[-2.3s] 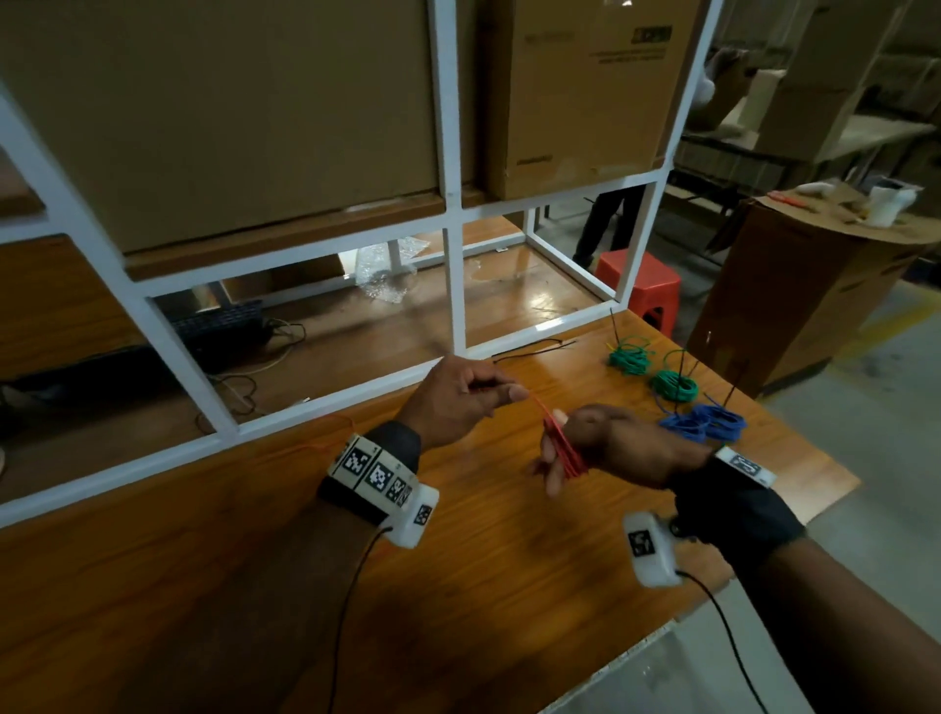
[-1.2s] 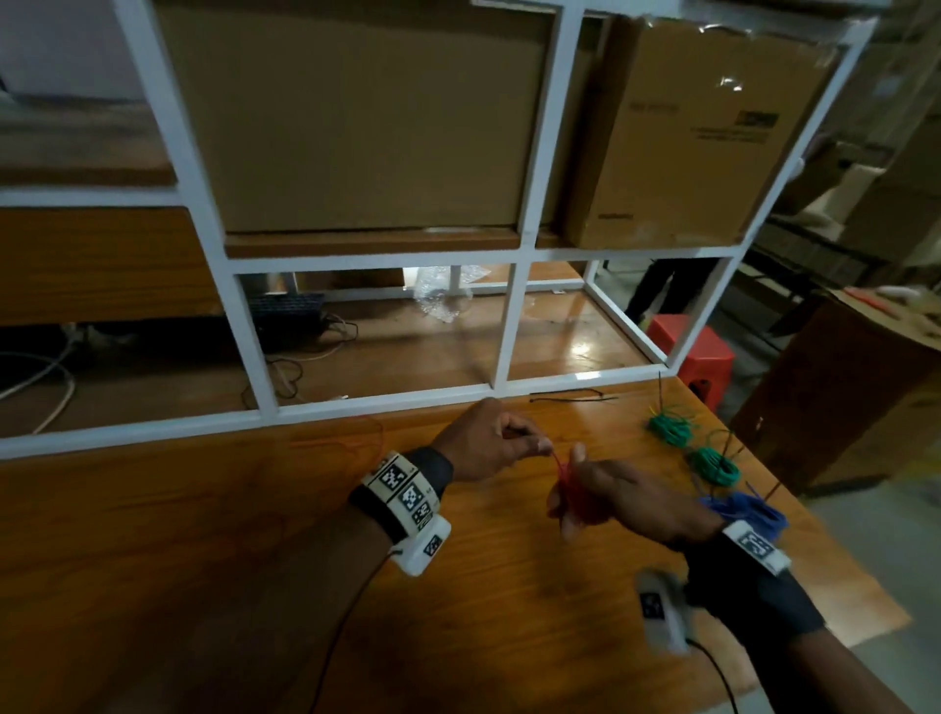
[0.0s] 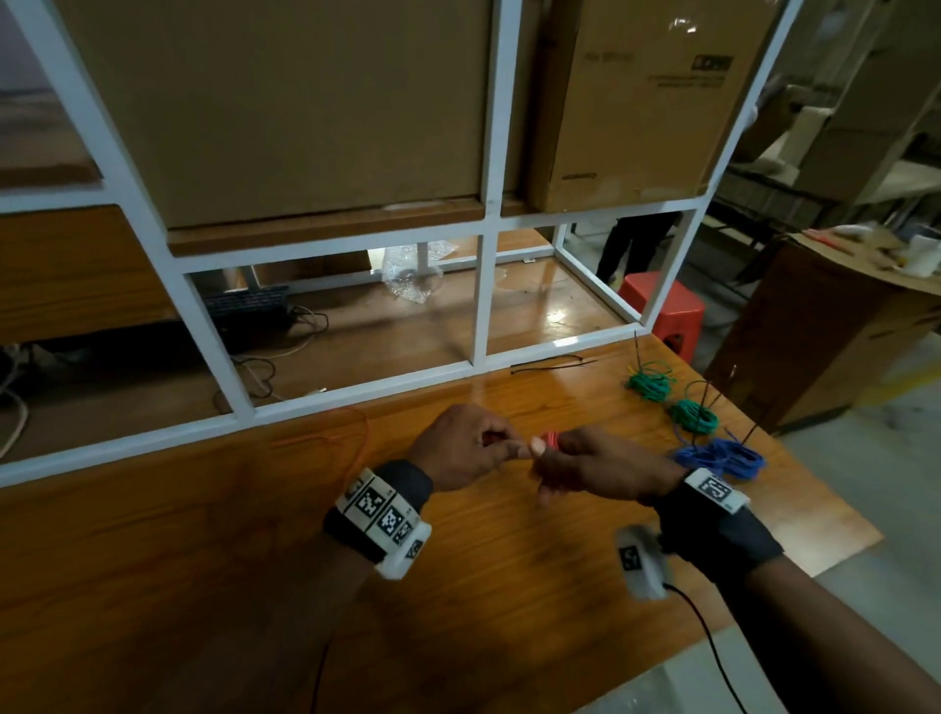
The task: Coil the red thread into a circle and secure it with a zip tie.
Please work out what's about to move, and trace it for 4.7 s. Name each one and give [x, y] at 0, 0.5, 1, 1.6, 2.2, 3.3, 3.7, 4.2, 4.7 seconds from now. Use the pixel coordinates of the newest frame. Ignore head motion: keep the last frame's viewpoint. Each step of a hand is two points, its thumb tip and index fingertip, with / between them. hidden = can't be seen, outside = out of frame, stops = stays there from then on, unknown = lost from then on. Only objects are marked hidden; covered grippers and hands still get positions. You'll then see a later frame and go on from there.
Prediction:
red thread: [551, 448] [574, 449] [557, 458] [596, 454] [572, 434] [490, 372] [487, 393] [465, 412] [445, 443]
black zip tie: [559, 367] [559, 367] [559, 367] [559, 367] [559, 367] [556, 369] [552, 390] [529, 406] [516, 439]
left hand: [527, 446]/[521, 449] [546, 424]/[562, 412] [542, 425]/[541, 416] [559, 407]/[570, 417] [553, 414]/[556, 407] [471, 366]/[473, 357] [467, 382]/[469, 377] [447, 400]/[444, 397] [427, 434]/[425, 423]
right hand: [531, 442]/[538, 479] [561, 455]/[561, 470] [563, 446]/[553, 442] [609, 443]/[606, 420] [576, 421]/[571, 399] [551, 364]/[556, 375] [558, 395]/[566, 402] [527, 397]/[517, 396] [502, 428]/[491, 433]

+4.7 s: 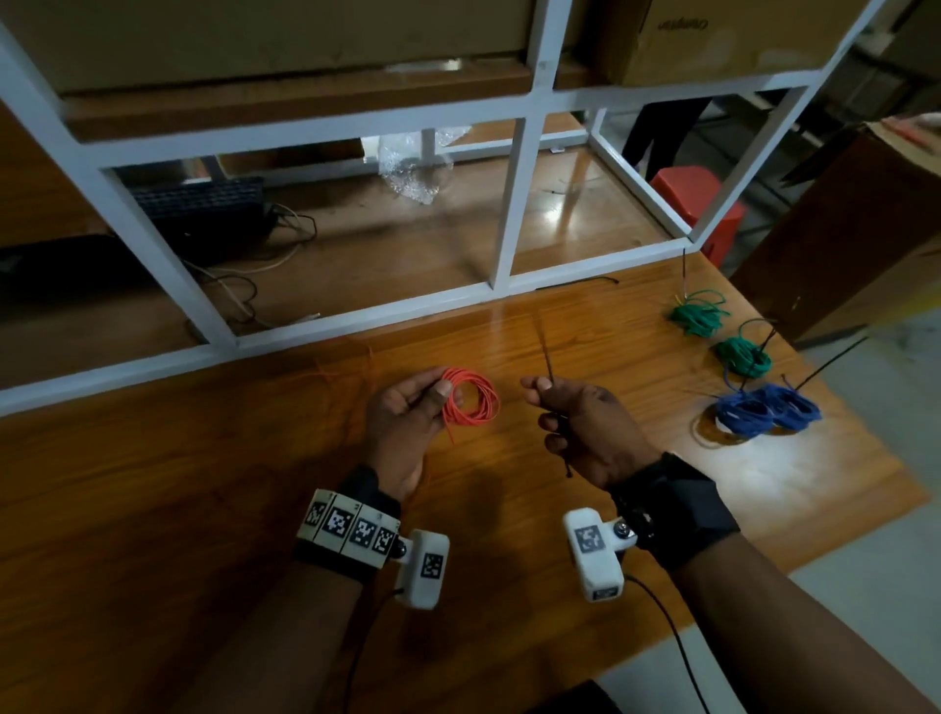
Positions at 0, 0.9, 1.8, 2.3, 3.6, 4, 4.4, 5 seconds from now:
red thread: [469, 397] [530, 449] [538, 465] [496, 423] [515, 407] [528, 407] [516, 400] [517, 399]
black zip tie: [554, 395] [605, 520] [559, 501] [544, 458] [543, 425] [553, 432] [543, 437] [544, 437]
left hand: [448, 388]/[444, 371] [509, 443]/[505, 421] [525, 467]/[512, 431] [477, 415]/[478, 395] [500, 395]/[502, 367] [521, 397]/[522, 366] [510, 392]/[515, 358] [510, 396]/[518, 357]
right hand: [538, 383]/[522, 384] [594, 494]/[573, 509] [552, 476]/[531, 490] [587, 502]/[579, 472] [597, 423]/[624, 373] [572, 400]/[581, 379] [554, 392]/[555, 368] [550, 394]/[548, 364]

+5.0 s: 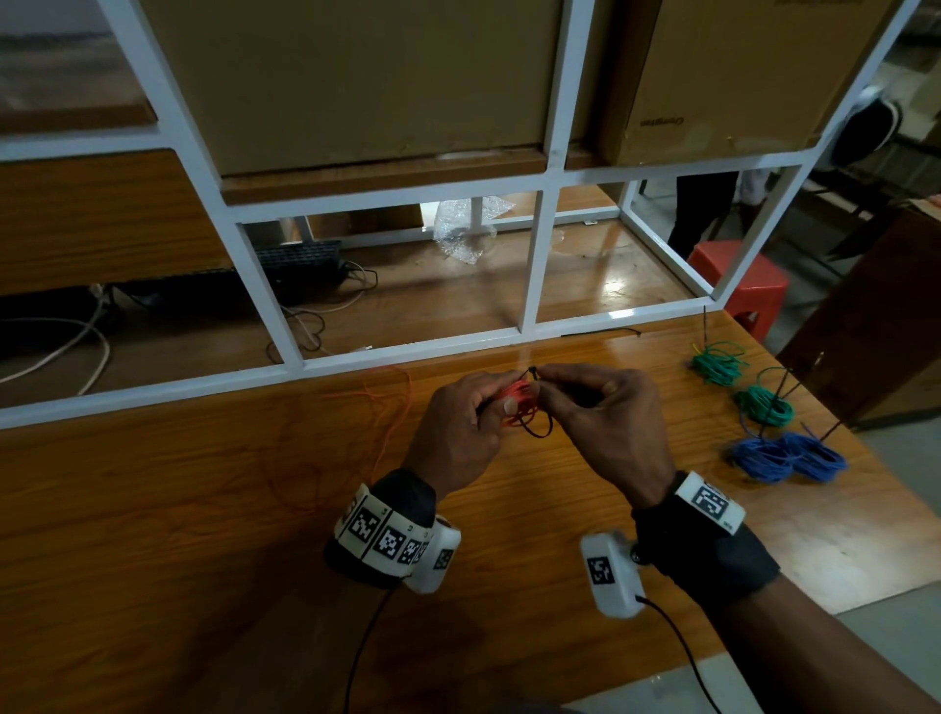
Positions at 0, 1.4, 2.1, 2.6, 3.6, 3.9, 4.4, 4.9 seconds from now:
red thread: [518, 400] [536, 411] [553, 415] [573, 419] [584, 430] [556, 441] [546, 447] [531, 445]
black zip tie: [538, 433] [553, 432] [561, 409] [571, 402] [583, 396] [573, 394] [582, 404] [562, 413]
left hand: [511, 396]/[520, 367] [534, 408]/[547, 373] [543, 394]/[559, 368] [555, 385]/[564, 369] [564, 393]/[572, 389] [545, 399]/[551, 396] [536, 415]/[544, 413] [524, 417]/[532, 412]
right hand: [540, 391]/[540, 368] [546, 388]/[549, 384] [568, 386]/[569, 386] [582, 374]/[582, 376] [589, 386]/[588, 377] [609, 383]/[612, 376] [637, 382]/[636, 377] [611, 409]/[611, 404]

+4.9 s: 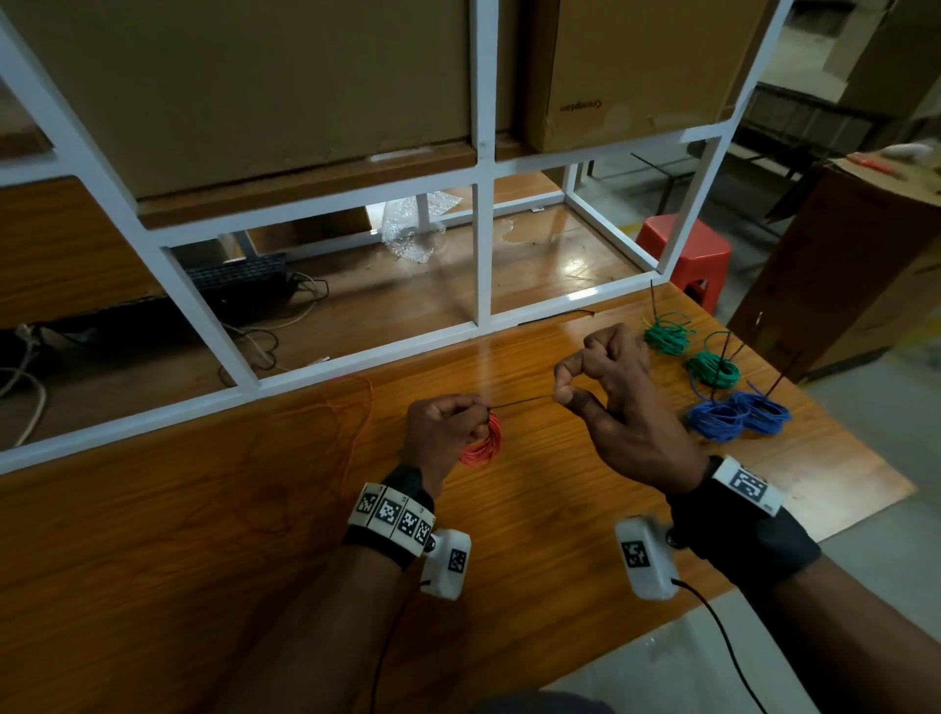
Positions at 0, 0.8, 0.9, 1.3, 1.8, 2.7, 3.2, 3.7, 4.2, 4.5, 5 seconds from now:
red thread: [481, 439] [604, 402] [618, 398] [693, 357] [658, 368] [587, 391] stops
black zip tie: [515, 402] [590, 363] [597, 359] [674, 339] hidden hidden hidden hidden hidden hidden hidden
red thread: [316, 439] hidden hidden hidden hidden [313, 447] [225, 385] [228, 390] [221, 422] [225, 431] [195, 490]
right hand: [557, 393]/[556, 388] [621, 386]/[604, 392] [637, 383]/[623, 394] [675, 370]/[674, 374] [666, 354]/[682, 374] [347, 435]/[345, 452] [288, 343]/[279, 347] [259, 400]/[283, 413] [281, 371]/[284, 392] [272, 379]/[281, 413] [220, 424]/[236, 452]

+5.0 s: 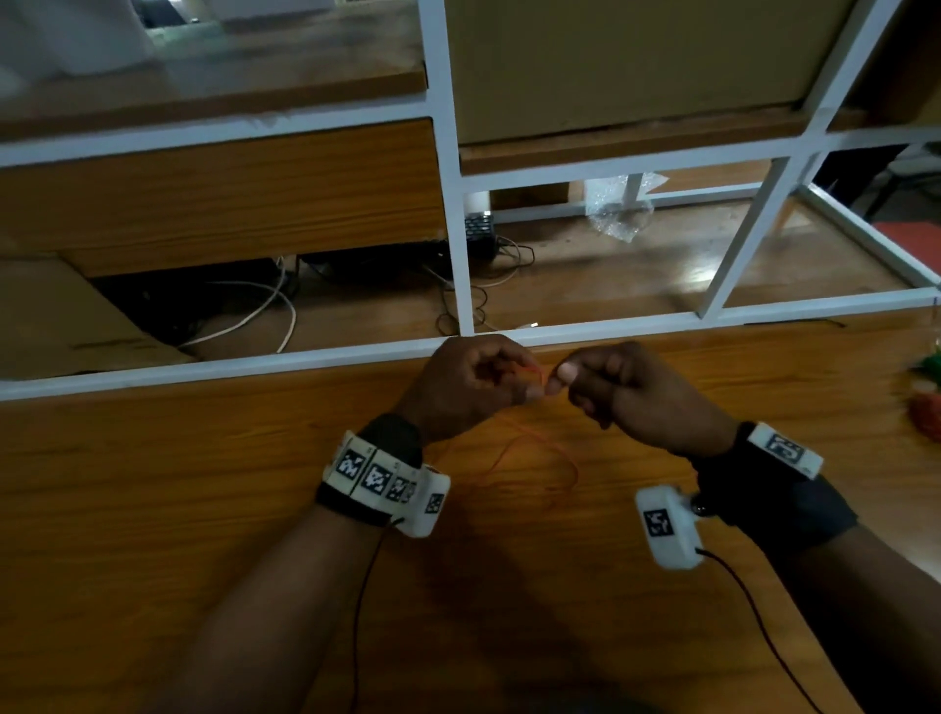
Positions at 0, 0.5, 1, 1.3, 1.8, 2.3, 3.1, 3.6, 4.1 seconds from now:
red thread: [529, 427] [495, 471] [508, 446] [475, 443] [498, 405] [473, 475] [465, 420] [456, 450] [438, 405]
left hand: [538, 388]/[536, 372] [446, 445]/[453, 445] [447, 451]/[456, 451] [416, 430]/[419, 441] [430, 445]/[436, 443] [424, 461]/[430, 454] [346, 444]/[346, 449] [441, 443]/[439, 443] [327, 454]/[327, 457]
right hand: [560, 370]/[558, 399] [620, 418]/[624, 362] [658, 353]/[637, 347] [661, 409]/[668, 362] [587, 363]/[569, 364] [493, 479]/[474, 399] [606, 403]/[586, 402] [462, 459]/[457, 440] [590, 354]/[572, 351]

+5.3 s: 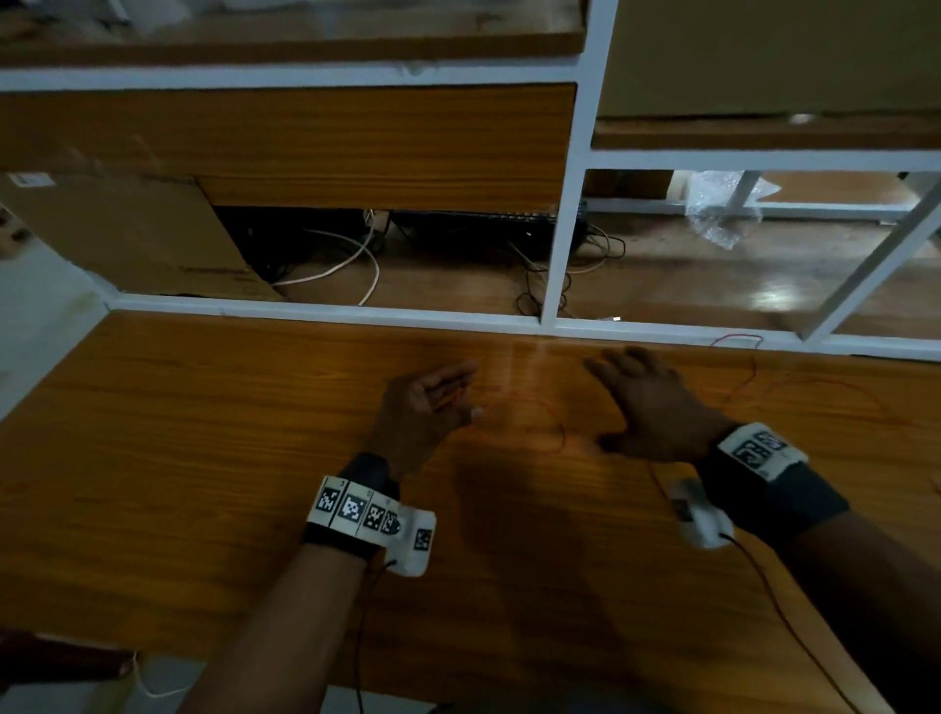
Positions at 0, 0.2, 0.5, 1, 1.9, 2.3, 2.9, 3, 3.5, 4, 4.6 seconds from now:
red thread: [551, 420] [729, 410] [568, 384] [640, 424] [742, 556] [785, 688] [842, 698] [830, 672] [773, 605] [833, 681] [842, 628]
left hand: [477, 414]/[470, 366] [489, 404]/[494, 359] [445, 452]/[467, 430] [537, 475]/[536, 478] [601, 710]/outside outside [754, 694]/[776, 687] [755, 680]/[787, 681] [702, 676]/[693, 694] [853, 603]/[850, 576] [758, 616]/[747, 623]
right hand: [591, 447]/[585, 357] [508, 451]/[497, 425] [588, 385]/[571, 385] [629, 425]/[621, 391] [720, 708]/outside outside outside outside outside/[926, 665] outside outside

